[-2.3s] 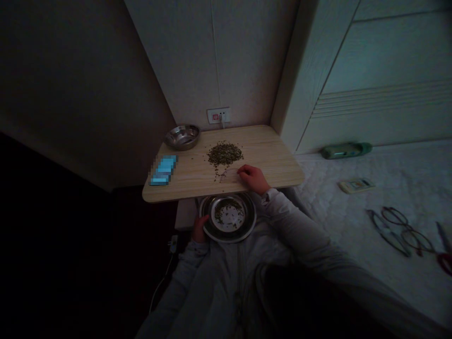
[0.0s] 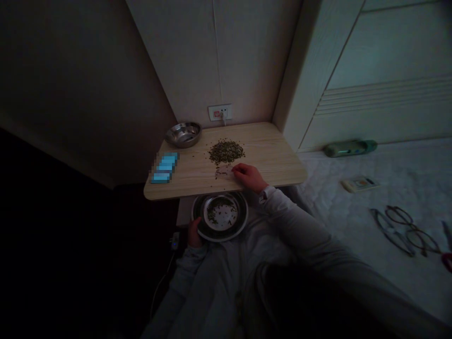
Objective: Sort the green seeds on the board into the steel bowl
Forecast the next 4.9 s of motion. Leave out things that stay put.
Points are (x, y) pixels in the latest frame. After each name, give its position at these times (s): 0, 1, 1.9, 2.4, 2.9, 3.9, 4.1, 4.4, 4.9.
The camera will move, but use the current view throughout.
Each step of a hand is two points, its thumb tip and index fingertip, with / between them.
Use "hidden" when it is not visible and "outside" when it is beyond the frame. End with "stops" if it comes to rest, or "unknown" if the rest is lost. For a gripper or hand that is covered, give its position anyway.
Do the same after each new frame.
clear plastic scraper: (225, 173) (220, 176) (215, 182) (216, 185) (218, 185) (235, 172) (237, 170) stops
right hand: (235, 173)/(231, 172) (230, 175)/(227, 175) (226, 179)/(222, 178) (225, 182)/(223, 182) (228, 182)/(225, 183) (244, 171)/(242, 174) (247, 169)/(245, 172) stops

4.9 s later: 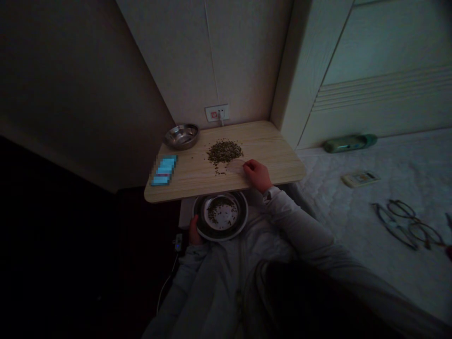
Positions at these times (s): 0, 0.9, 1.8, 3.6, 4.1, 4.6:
clear plastic scraper: (236, 167) (234, 167) (231, 170) (236, 182) (234, 173) (233, 172)
right hand: (245, 167)/(243, 169) (240, 165)/(238, 167) (239, 168)/(237, 170) (245, 180)/(243, 182) (244, 173)/(241, 174) (242, 173)/(240, 175)

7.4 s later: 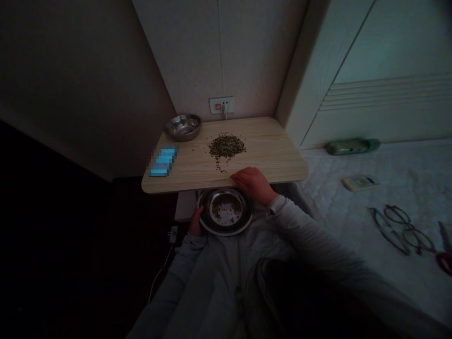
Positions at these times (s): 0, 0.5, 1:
clear plastic scraper: (225, 181) (206, 180) (202, 175)
right hand: (234, 181)/(231, 179) (219, 186)/(215, 184) (213, 177)/(210, 176)

